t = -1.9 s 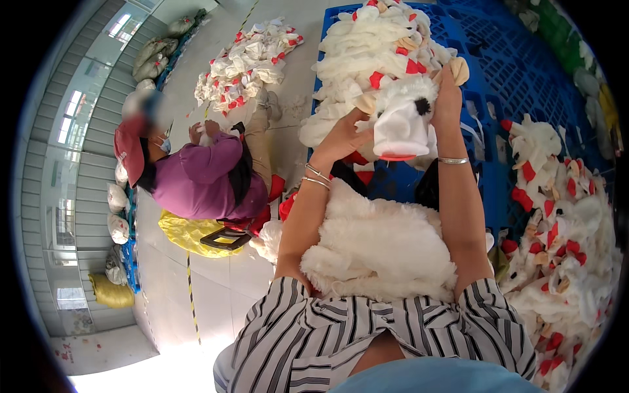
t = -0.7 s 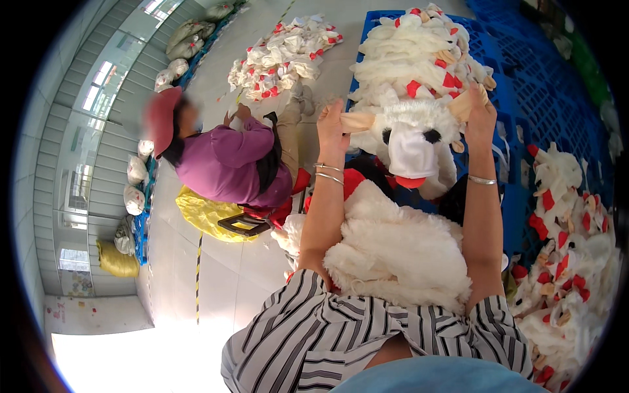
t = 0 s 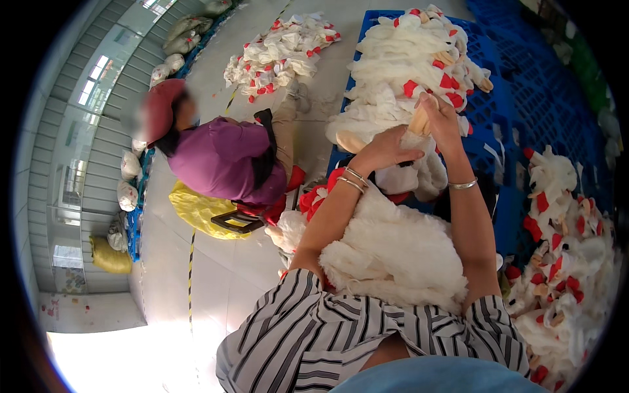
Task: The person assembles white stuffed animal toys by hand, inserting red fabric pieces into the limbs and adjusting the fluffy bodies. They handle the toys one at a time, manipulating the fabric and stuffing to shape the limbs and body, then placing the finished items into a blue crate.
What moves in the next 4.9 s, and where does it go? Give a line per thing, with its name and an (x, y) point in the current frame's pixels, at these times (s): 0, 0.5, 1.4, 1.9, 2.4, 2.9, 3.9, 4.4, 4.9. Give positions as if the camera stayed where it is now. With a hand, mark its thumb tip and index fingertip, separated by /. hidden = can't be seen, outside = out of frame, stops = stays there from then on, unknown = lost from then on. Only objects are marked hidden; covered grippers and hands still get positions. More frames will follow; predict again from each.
white plush lamb skin with red feet: (408, 162) (418, 159) (406, 146) (398, 167) (400, 151) (411, 149) (397, 141) (405, 135) (407, 129)
left hand: (412, 148)/(408, 135) (412, 148)/(406, 148) (396, 125)/(387, 134) (392, 131)/(399, 138) (379, 113)/(390, 121) (403, 126)/(406, 131) (367, 103)/(382, 106) (385, 110)/(386, 108) (373, 77)/(380, 77)
right hand: (424, 94)/(418, 107) (472, 91)/(470, 87) (427, 106)/(416, 101) (386, 135)/(369, 124) (399, 131)/(398, 119) (425, 110)/(427, 109) (419, 106)/(420, 117) (432, 105)/(423, 113) (422, 135)/(421, 126)

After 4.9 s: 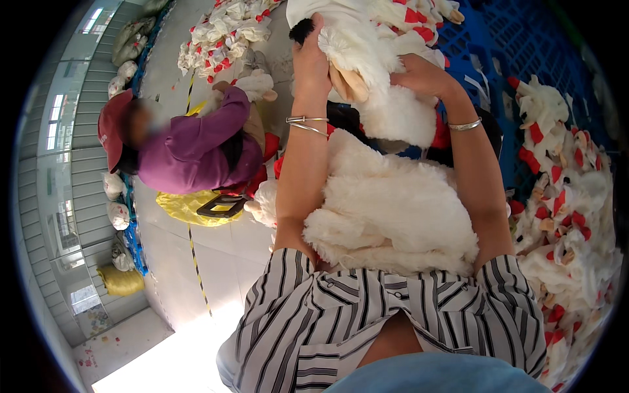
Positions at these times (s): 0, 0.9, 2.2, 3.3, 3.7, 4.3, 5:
white plush lamb skin with red feet: (371, 69) (373, 68) (385, 95) (386, 101) (382, 107) (385, 99) (363, 96)
left hand: (316, 19)/(327, 17) (317, 59)/(323, 46) (369, 62)/(376, 54) (373, 65)/(372, 63) (369, 64)/(366, 67) (349, 45)/(357, 50) (320, 43)/(325, 49)
right hand: (391, 72)/(389, 63) (408, 43)/(402, 38) (390, 54)/(391, 44) (387, 51)/(382, 48) (392, 64)/(382, 62) (384, 49)/(380, 49) (361, 68)/(358, 65)

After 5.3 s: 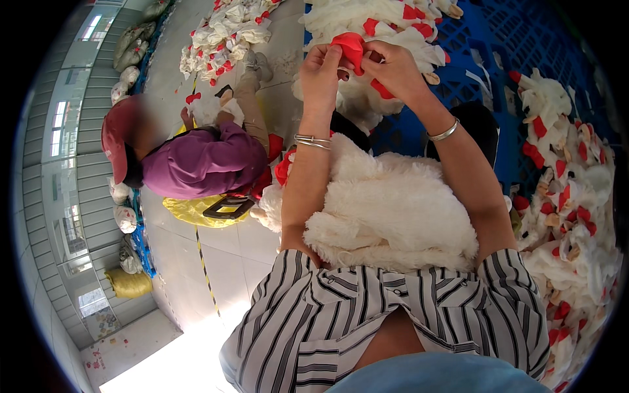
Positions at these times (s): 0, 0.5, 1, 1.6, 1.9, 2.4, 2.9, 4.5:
white plush lamb skin with red feet: (362, 96) (379, 98) (381, 104) (378, 104) (378, 105) (367, 72) (594, 138) hidden
left hand: (334, 46)/(339, 51) (345, 49)/(348, 49) (354, 53)/(358, 52) (360, 55)/(357, 61) (365, 61)/(363, 74) (281, 32)/(314, 34) (287, 38)/(302, 26) (345, 57)/(371, 45)
right hand: (362, 60)/(361, 53) (381, 52)/(375, 55) (367, 56)/(369, 57) (368, 64)/(374, 61) (369, 58)/(376, 57) (364, 97)/(361, 58) unknown

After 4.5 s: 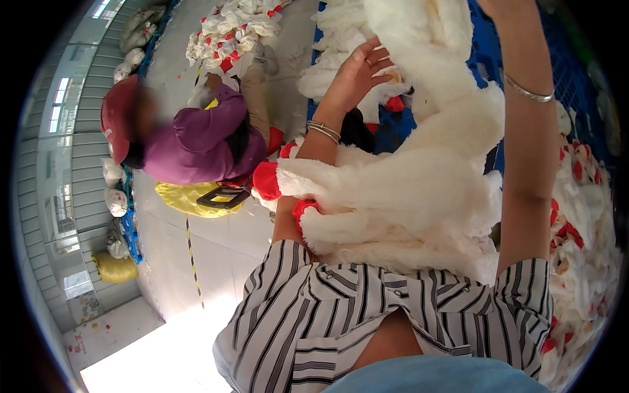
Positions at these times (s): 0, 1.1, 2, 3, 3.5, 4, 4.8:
white plush lamb skin with red feet: hidden (370, 43) (382, 91) (410, 86) (391, 90) (384, 85) (409, 64)
left hand: (362, 54)/(385, 47) (314, 14)/(317, 7) (360, 47)/(363, 38) (333, 54)/(333, 47) (359, 58)/(364, 62) (349, 50)/(358, 51) (374, 55)/(379, 53)

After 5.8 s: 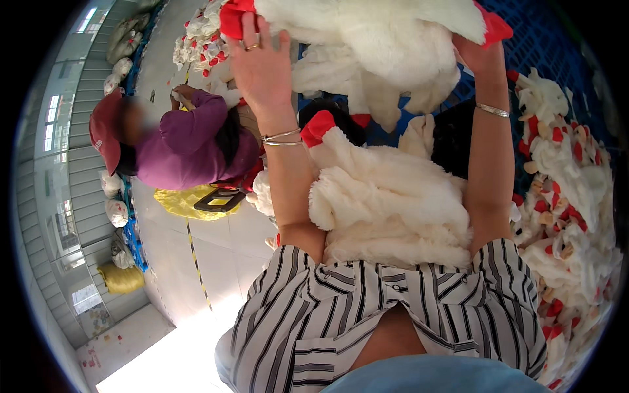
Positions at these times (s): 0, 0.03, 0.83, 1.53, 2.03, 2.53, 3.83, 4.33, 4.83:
white plush lamb skin with red feet: (393, 39) (396, 39) (583, 73) hidden hidden hidden hidden hidden hidden
white plush lamb skin with red feet: (388, 187) (388, 187) (388, 187) (386, 192) (381, 182) (472, 86) (416, 57) (361, 55) (356, 68)
left hand: (233, 52)/(234, 26) (270, 47)/(271, 26) (338, 50)/(346, 49) (304, 37)/(319, 31) (320, 45)/(332, 42) (366, 44)/(399, 54) (404, 84)/(396, 77) (319, 45)/(330, 33) (342, 57)/(338, 40)
right hand: (474, 19)/(446, 3) (444, 25)/(421, 15) (541, 51)/(530, 40) (360, 146)/(373, 146) (360, 208)/(368, 192) unknown

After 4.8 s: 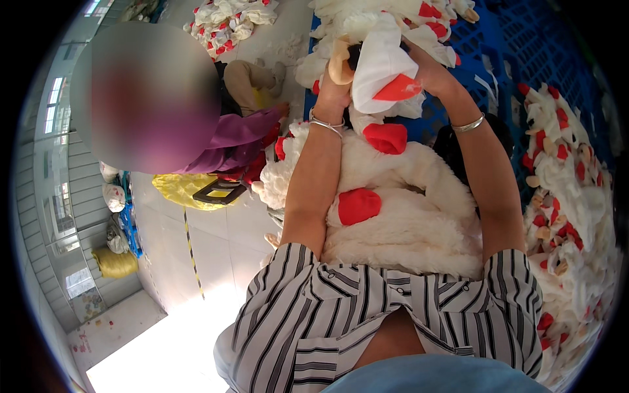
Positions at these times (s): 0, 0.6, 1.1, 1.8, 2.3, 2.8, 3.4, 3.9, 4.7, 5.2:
white plush lamb skin with red feet: (385, 74) (498, 55) (515, 64) (492, 63) (489, 64) (474, 61) (470, 68) (448, 58) (440, 49) (364, 31)
small white plush lamb skin: (216, 88) (216, 88) (376, 73) (376, 78) (372, 79) (362, 96) (359, 94) (273, 70) (294, 130) (248, 128)
left hand: (368, 59)/(364, 41) (328, 67)/(327, 65) (361, 86)/(343, 66) (375, 96)/(364, 81) (366, 96)/(353, 77) (354, 124)/(351, 125) (371, 108)/(360, 102) (267, 78)/(271, 82) (340, 162)/(338, 153) (310, 41)/(316, 37)
right hand: (383, 71)/(377, 44) (539, 54)/(549, 51) (530, 56)/(540, 50) (529, 51)/(538, 44) (532, 52)/(539, 43) (528, 44)/(533, 35) (520, 39)/(524, 29) (503, 29)/(504, 17) (495, 30)/(493, 16) (399, 1)/outside

